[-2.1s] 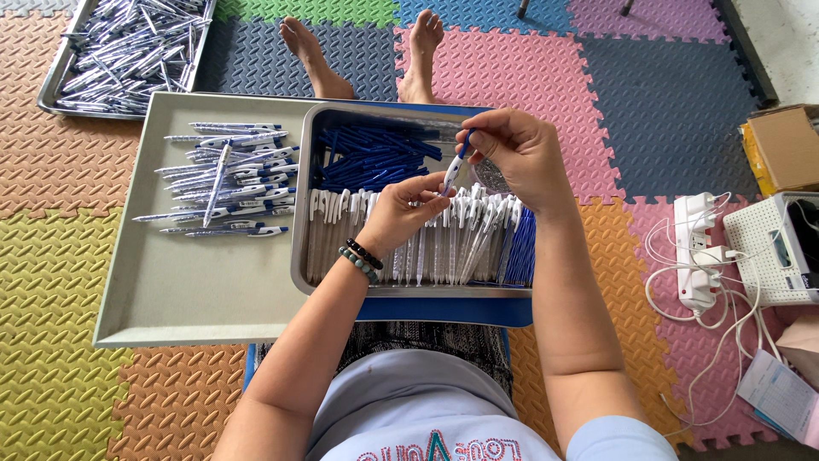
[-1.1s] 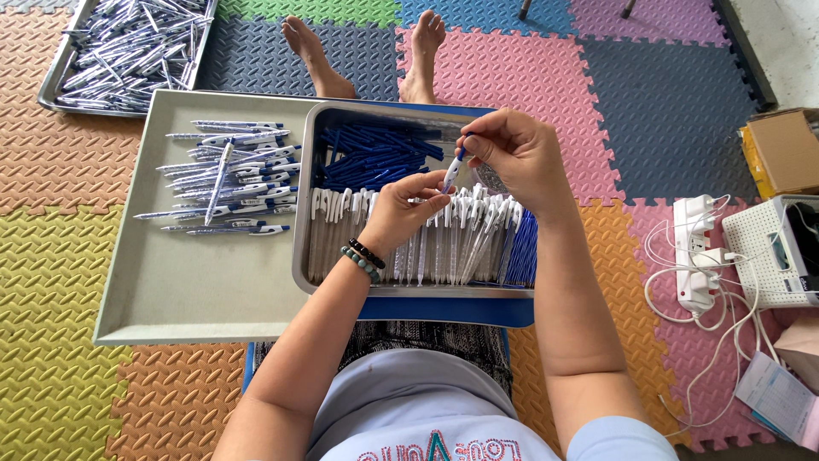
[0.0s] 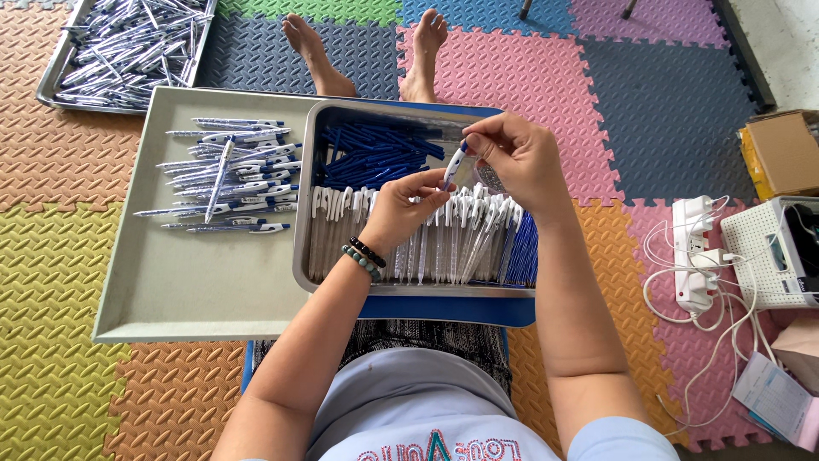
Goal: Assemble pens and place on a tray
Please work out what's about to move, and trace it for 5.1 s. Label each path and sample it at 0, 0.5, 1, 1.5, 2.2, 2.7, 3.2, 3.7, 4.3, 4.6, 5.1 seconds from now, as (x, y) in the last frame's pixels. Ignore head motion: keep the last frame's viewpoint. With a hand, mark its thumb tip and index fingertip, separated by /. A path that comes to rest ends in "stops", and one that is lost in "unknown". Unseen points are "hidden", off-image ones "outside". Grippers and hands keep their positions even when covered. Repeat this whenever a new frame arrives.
white and clear pen barrel: (448, 178) (447, 180) (448, 182) (448, 183) (277, 136) (226, 168) stops
small metal spring: hidden hidden hidden hidden hidden hidden hidden hidden (507, 155) (466, 159) (459, 171)
left hand: (449, 196)/(449, 169) (445, 196)/(448, 175) (444, 198)/(450, 177) (444, 198)/(449, 176) (274, 155)/(268, 132) (400, 186)/(397, 170) (423, 222)/(409, 197) (435, 180)/(441, 154) (437, 182)/(440, 167) (442, 183)/(448, 169) (449, 189)/(453, 173)
right hand: (470, 138)/(471, 132) (463, 145)/(468, 144) (469, 149)/(475, 152) (470, 144)/(475, 149) (514, 180)/(518, 173) (509, 175)/(507, 168) (500, 176)/(501, 171) (504, 171)/(508, 164) (509, 151)/(511, 151) (471, 157)/(475, 151) (464, 169)/(462, 166)

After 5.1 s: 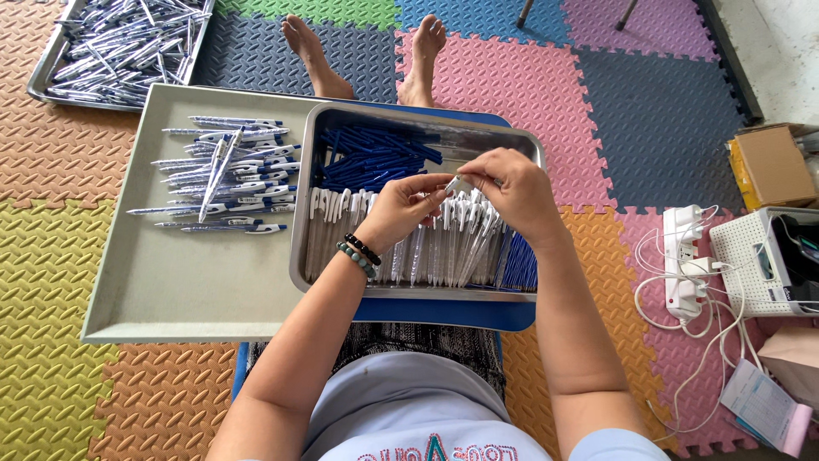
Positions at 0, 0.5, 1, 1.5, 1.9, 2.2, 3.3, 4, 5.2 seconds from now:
blue ink refill: hidden (522, 219) (528, 201) (499, 149) (494, 151) (470, 167) hidden hidden hidden
left hand: (447, 194)/(451, 178) (445, 190)/(440, 169) (443, 199)/(446, 171) (453, 216)/(460, 186) (454, 217)/(460, 187) (452, 212)/(457, 181) (430, 181)/(429, 155) (440, 195)/(441, 168) (444, 199)/(449, 173)
right hand: (463, 174)/(461, 171) (520, 229)/(528, 236) (536, 195)/(541, 193) (520, 129)/(536, 119) (513, 130)/(528, 118) (482, 142)/(487, 133) (449, 162)/(459, 125) (468, 148)/(472, 130) (454, 146)/(465, 130)

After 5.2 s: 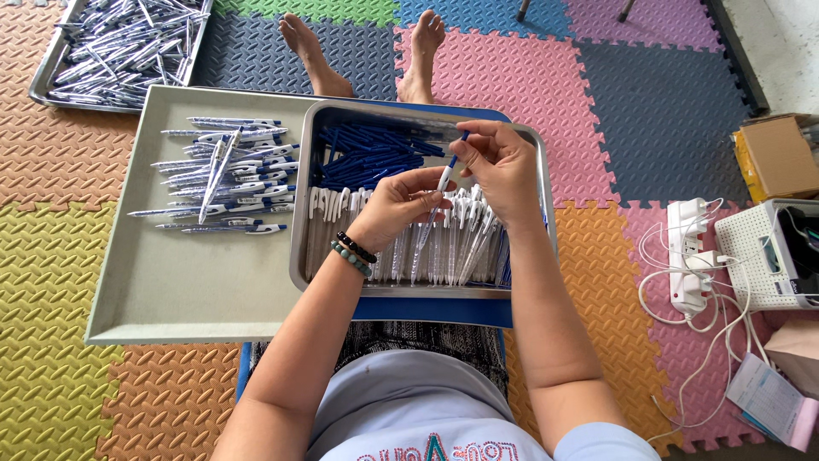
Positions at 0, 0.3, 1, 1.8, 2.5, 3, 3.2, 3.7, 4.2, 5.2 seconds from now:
white and clear pen barrel: (435, 204) (435, 204) (437, 205) (434, 204) (435, 208) (437, 209) (436, 209) (436, 209) (424, 187) (202, 177)
left hand: (443, 196)/(448, 169) (444, 196)/(450, 170) (446, 200)/(451, 174) (443, 195)/(450, 172) (444, 200)/(451, 177) (445, 202)/(452, 178) (446, 203)/(452, 179) (442, 204)/(451, 181) (429, 181)/(433, 157) (430, 231)/(419, 196)
right hand: (452, 142)/(463, 126) (460, 138)/(466, 122) (456, 150)/(467, 138) (448, 162)/(450, 155) (449, 165)/(454, 169) (449, 166)/(460, 174) (450, 166)/(460, 174) (445, 164)/(457, 174) (481, 155)/(484, 143) (497, 185)/(492, 174)

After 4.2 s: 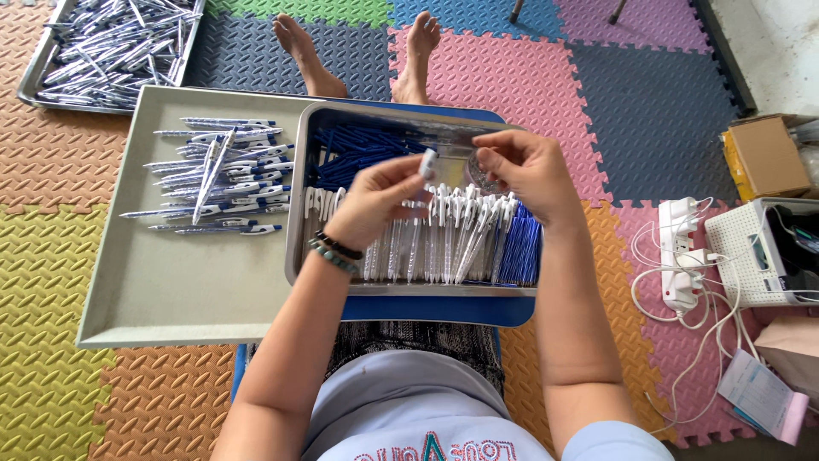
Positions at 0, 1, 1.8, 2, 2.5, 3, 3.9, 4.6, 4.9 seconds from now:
white and clear pen barrel: (420, 187) (196, 179) stops
white and clear pen barrel: hidden hidden (430, 198) (431, 198) (433, 201) (440, 204) (445, 208) (447, 209) (450, 214)
small metal spring: hidden hidden (499, 160) (494, 165) (491, 166) (482, 156) hidden hidden hidden
blue ink refill: hidden hidden hidden hidden hidden hidden hidden (519, 223) (532, 174)
left hand: (424, 181)/(429, 158) (426, 231)/(415, 197) (439, 193)/(437, 160) (438, 195)/(435, 163) (440, 199)/(436, 170) (447, 200)/(449, 178) (448, 203)/(457, 180) (450, 206)/(458, 181) (452, 214)/(465, 191)
right hand: (476, 155)/(479, 144) (492, 185)/(486, 174) (498, 156)/(507, 151) (498, 160)/(507, 155) (490, 161)/(504, 164) (483, 148)/(488, 142) (508, 181)/(508, 168) (517, 232)/(521, 230) (536, 171)/(570, 146)

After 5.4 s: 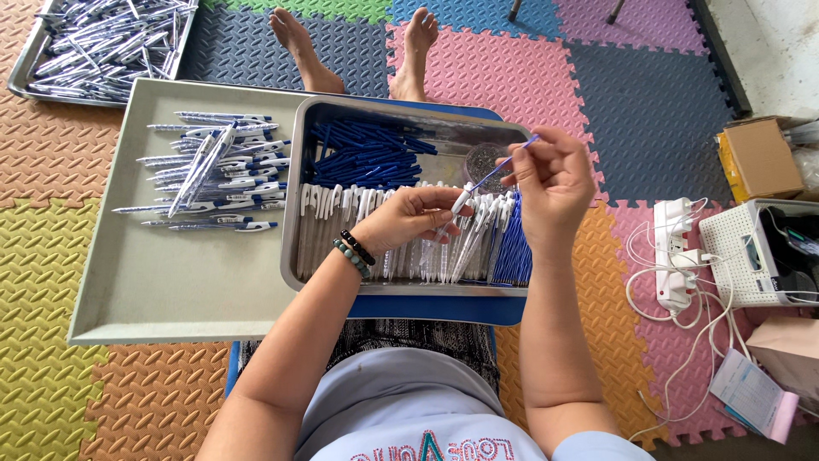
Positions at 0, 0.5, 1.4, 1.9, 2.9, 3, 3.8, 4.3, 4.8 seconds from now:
white and clear pen barrel: (449, 215) (438, 199) (407, 176) (428, 190) (435, 201) stops
blue ink refill: (503, 163) (463, 163) hidden hidden hidden hidden hidden hidden hidden
blue pen plunger: hidden hidden (432, 147) (458, 158) (458, 154) (458, 154) (448, 157) (447, 156) hidden
left hand: (452, 218)/(468, 194) (442, 197)/(452, 170) (409, 163)/(404, 133) (431, 182)/(437, 154) (441, 192)/(450, 167) stops
right hand: (522, 149)/(539, 132) (479, 142)/(465, 146) (440, 159)/(439, 148) (467, 140)/(468, 134) (459, 147)/(458, 134) (458, 149)/(458, 135) (442, 154)/(440, 141) (443, 154)/(442, 150) (445, 158)/(446, 158)

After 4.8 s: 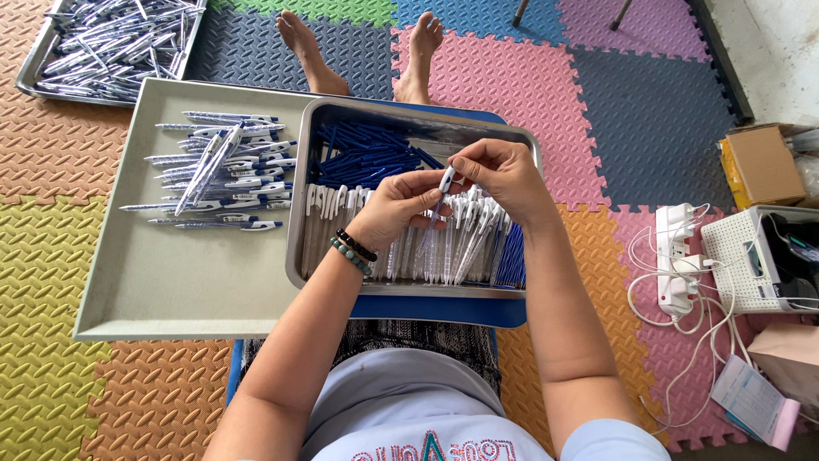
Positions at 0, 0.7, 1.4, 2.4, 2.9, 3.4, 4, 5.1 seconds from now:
white and clear pen barrel: (439, 199) (441, 201) (400, 170) (190, 174) stops
white and clear pen barrel: hidden hidden hidden hidden (439, 190) (453, 200) (454, 203) (464, 210)
small metal spring: hidden hidden hidden hidden (496, 158) (477, 159) (473, 169) hidden
left hand: (444, 193)/(452, 172) (446, 197)/(455, 175) (407, 165)/(401, 138) (445, 233)/(425, 212) (441, 197)/(441, 171) (449, 203)/(458, 176) (453, 205)/(461, 177) (457, 214)/(469, 187)
right hand: (449, 161)/(451, 160) (449, 164)/(456, 169) (501, 173)/(502, 166) (490, 192)/(483, 180) (493, 159)/(494, 156) (479, 154)/(488, 148) (472, 166)/(478, 161) (500, 190)/(506, 182)

